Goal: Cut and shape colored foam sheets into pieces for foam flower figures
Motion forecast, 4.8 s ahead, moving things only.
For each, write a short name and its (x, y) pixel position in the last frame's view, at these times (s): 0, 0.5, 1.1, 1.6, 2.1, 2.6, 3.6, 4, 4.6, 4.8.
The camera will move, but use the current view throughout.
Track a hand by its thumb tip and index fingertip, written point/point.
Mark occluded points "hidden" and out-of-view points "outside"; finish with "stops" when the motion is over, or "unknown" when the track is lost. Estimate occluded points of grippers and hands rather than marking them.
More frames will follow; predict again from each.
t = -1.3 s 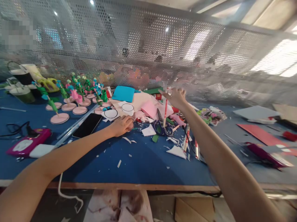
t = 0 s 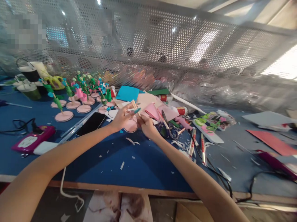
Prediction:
blue-handled scissors: (167, 126) (167, 126) (167, 126) (167, 126) (166, 119) (167, 121) (173, 123) (168, 119) (148, 115) (147, 109)
thin wooden stick: (136, 109) (132, 112) (125, 104) (124, 106) (103, 120) (99, 128) (110, 130) (114, 128) (120, 126) (124, 121)
left hand: (136, 112)/(137, 108) (131, 101)/(128, 104) (113, 89)/(112, 90) (113, 86)/(113, 89) (121, 100)/(123, 103) (125, 114)/(126, 118) (137, 122)/(135, 117) (139, 115)/(135, 117) (145, 110)/(140, 112) (143, 108)/(138, 110)
right hand: (137, 115)/(139, 122) (135, 118)/(136, 127) (170, 119)/(171, 124) (172, 122)/(177, 124) (161, 123)/(167, 119) (161, 124)/(170, 120) (164, 133)/(169, 129) (166, 120)/(168, 123) (172, 115)/(175, 116) (150, 121)/(151, 118)

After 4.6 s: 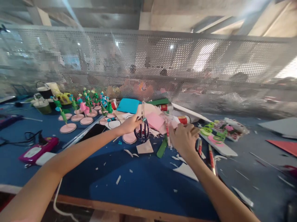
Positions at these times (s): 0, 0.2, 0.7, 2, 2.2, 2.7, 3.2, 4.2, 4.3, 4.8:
blue-handled scissors: (143, 125) (141, 119) (144, 119) (150, 131) (149, 130) (147, 130) (148, 130) (150, 132) (150, 132) (149, 129)
thin wooden stick: (118, 137) (122, 132) (132, 119) (134, 119) (134, 119) (128, 123) (129, 121) (138, 123) (138, 123) (139, 118)
left hand: (143, 121)/(138, 122) (140, 118)/(135, 120) (138, 123)/(134, 121) (130, 123)/(130, 128) (131, 124)/(130, 129) (131, 123)/(134, 132) (133, 122)/(136, 128) (136, 124)/(138, 131) (135, 124)/(137, 131) (133, 121)/(133, 128)
right hand: (171, 125)/(174, 126) (147, 132)/(149, 128) (142, 124)/(143, 123) (147, 128)/(144, 133) (146, 128)/(144, 134) (145, 129)/(145, 138) (145, 129)/(145, 138) (141, 133)/(146, 137) (141, 132)/(146, 138) (141, 128)/(147, 139)

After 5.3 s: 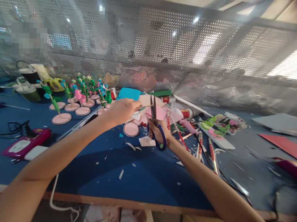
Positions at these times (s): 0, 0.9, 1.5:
thin wooden stick: (145, 107) (148, 113) (148, 111)
left hand: (136, 108)/(140, 107) (133, 115)/(141, 113) (136, 113)/(142, 112)
right hand: (145, 119)/(150, 130) (149, 125)/(152, 135) (150, 127)/(153, 133)

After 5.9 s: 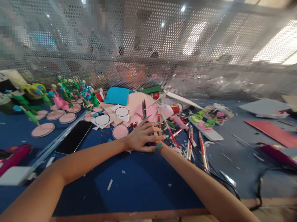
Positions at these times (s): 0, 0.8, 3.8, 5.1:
thin wooden stick: hidden hidden (138, 108) (138, 115)
left hand: (154, 148)/(160, 140) (140, 113)/(147, 102) (128, 113)/(131, 117) (127, 113)/(129, 116)

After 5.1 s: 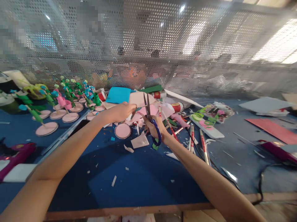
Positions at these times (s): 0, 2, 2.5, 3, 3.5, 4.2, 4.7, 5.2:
blue-handled scissors: (150, 118) (172, 110) (164, 110) (165, 111) (169, 117) (169, 117) (169, 117) hidden
thin wooden stick: (140, 113) (169, 139) stops
blue foam sheet: (119, 95) (119, 95) (120, 92) (131, 78) (135, 80) (140, 111) (140, 108) (132, 112)
left hand: (130, 111)/(132, 114) (126, 108)/(126, 102) (123, 99)/(121, 92) (118, 76)/(116, 74) (122, 77)/(117, 76) (142, 122)/(140, 89) (131, 107)/(132, 74) unknown
right hand: (141, 115)/(147, 126) (167, 108)/(168, 112) (156, 116)/(159, 112) (154, 110)/(157, 111) (144, 100)/(143, 92) (134, 99)/(144, 104) (137, 94)/(152, 100) (153, 112)/(162, 113)

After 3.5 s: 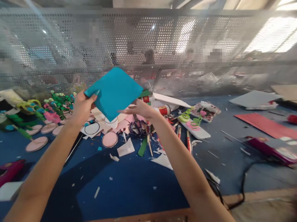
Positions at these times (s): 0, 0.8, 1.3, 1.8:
blue foam sheet: (114, 93) (118, 122) (117, 120) (113, 122)
left hand: (100, 92)/(96, 90) (122, 132)/(120, 100) (110, 119)/(107, 89) unknown
right hand: (122, 111)/(124, 101) (114, 110)/(123, 114) (115, 106)/(130, 110) (136, 119)/(144, 121)

